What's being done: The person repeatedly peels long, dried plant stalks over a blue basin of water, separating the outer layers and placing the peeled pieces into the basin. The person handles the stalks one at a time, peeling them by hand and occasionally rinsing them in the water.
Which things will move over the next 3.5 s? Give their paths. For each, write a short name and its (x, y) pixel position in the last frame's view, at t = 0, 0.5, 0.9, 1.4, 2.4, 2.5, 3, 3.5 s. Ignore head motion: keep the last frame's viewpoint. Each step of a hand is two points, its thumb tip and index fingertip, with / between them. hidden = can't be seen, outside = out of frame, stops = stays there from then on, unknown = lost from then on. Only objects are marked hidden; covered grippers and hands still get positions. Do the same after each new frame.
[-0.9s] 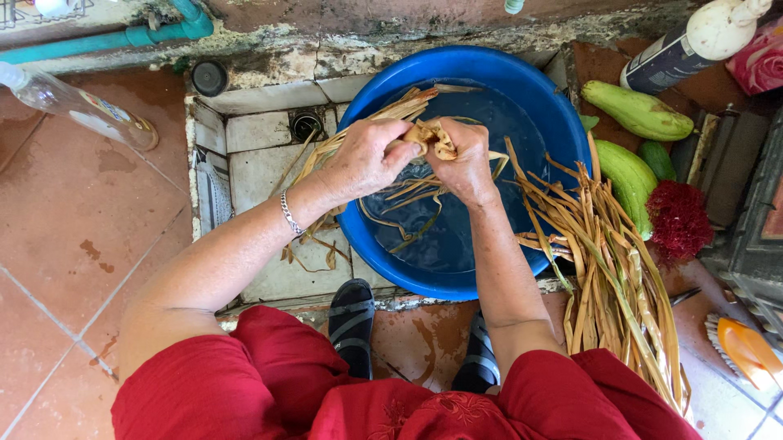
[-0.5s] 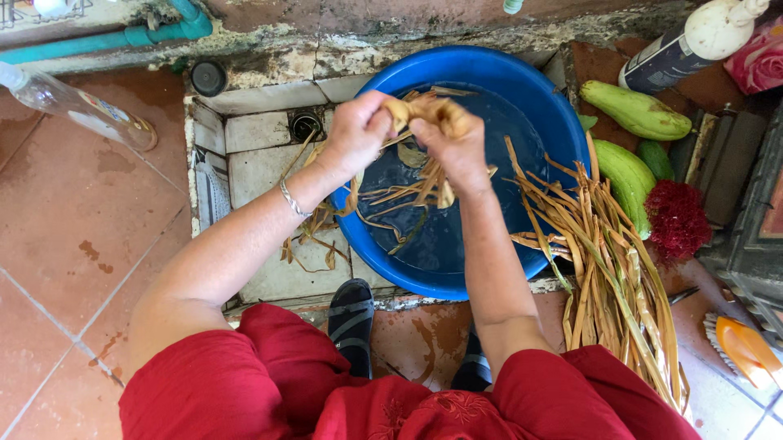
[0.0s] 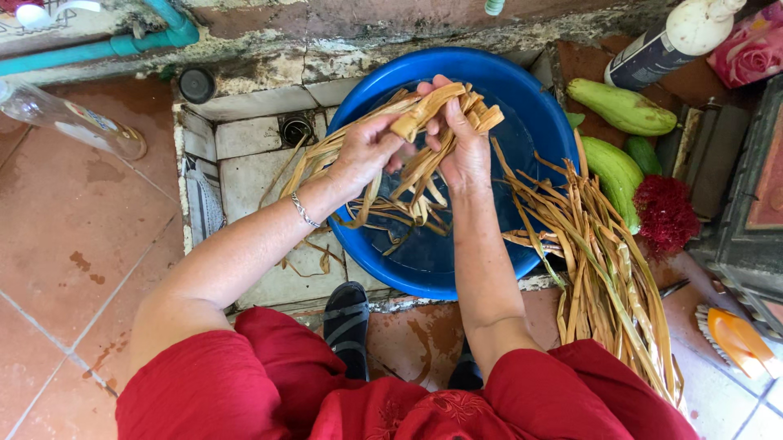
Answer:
bunch of wet tan plant stalks: (438, 116) (451, 136) (435, 119) (421, 135) (426, 134) (428, 131) (420, 141) (411, 144)
left hand: (403, 134)/(410, 125) (405, 171)/(410, 187) (396, 140)/(398, 136) (373, 124)/(373, 106) (376, 124)/(378, 114) (383, 131)/(381, 127) (407, 152)/(407, 127) (396, 140)/(392, 130)
right hand: (450, 103)/(440, 88) (487, 87)/(478, 88) (448, 111)/(455, 88) (422, 143)/(417, 134) (423, 139)/(423, 133) (425, 133)/(425, 128) (418, 138)/(418, 130) (410, 147)/(410, 135)

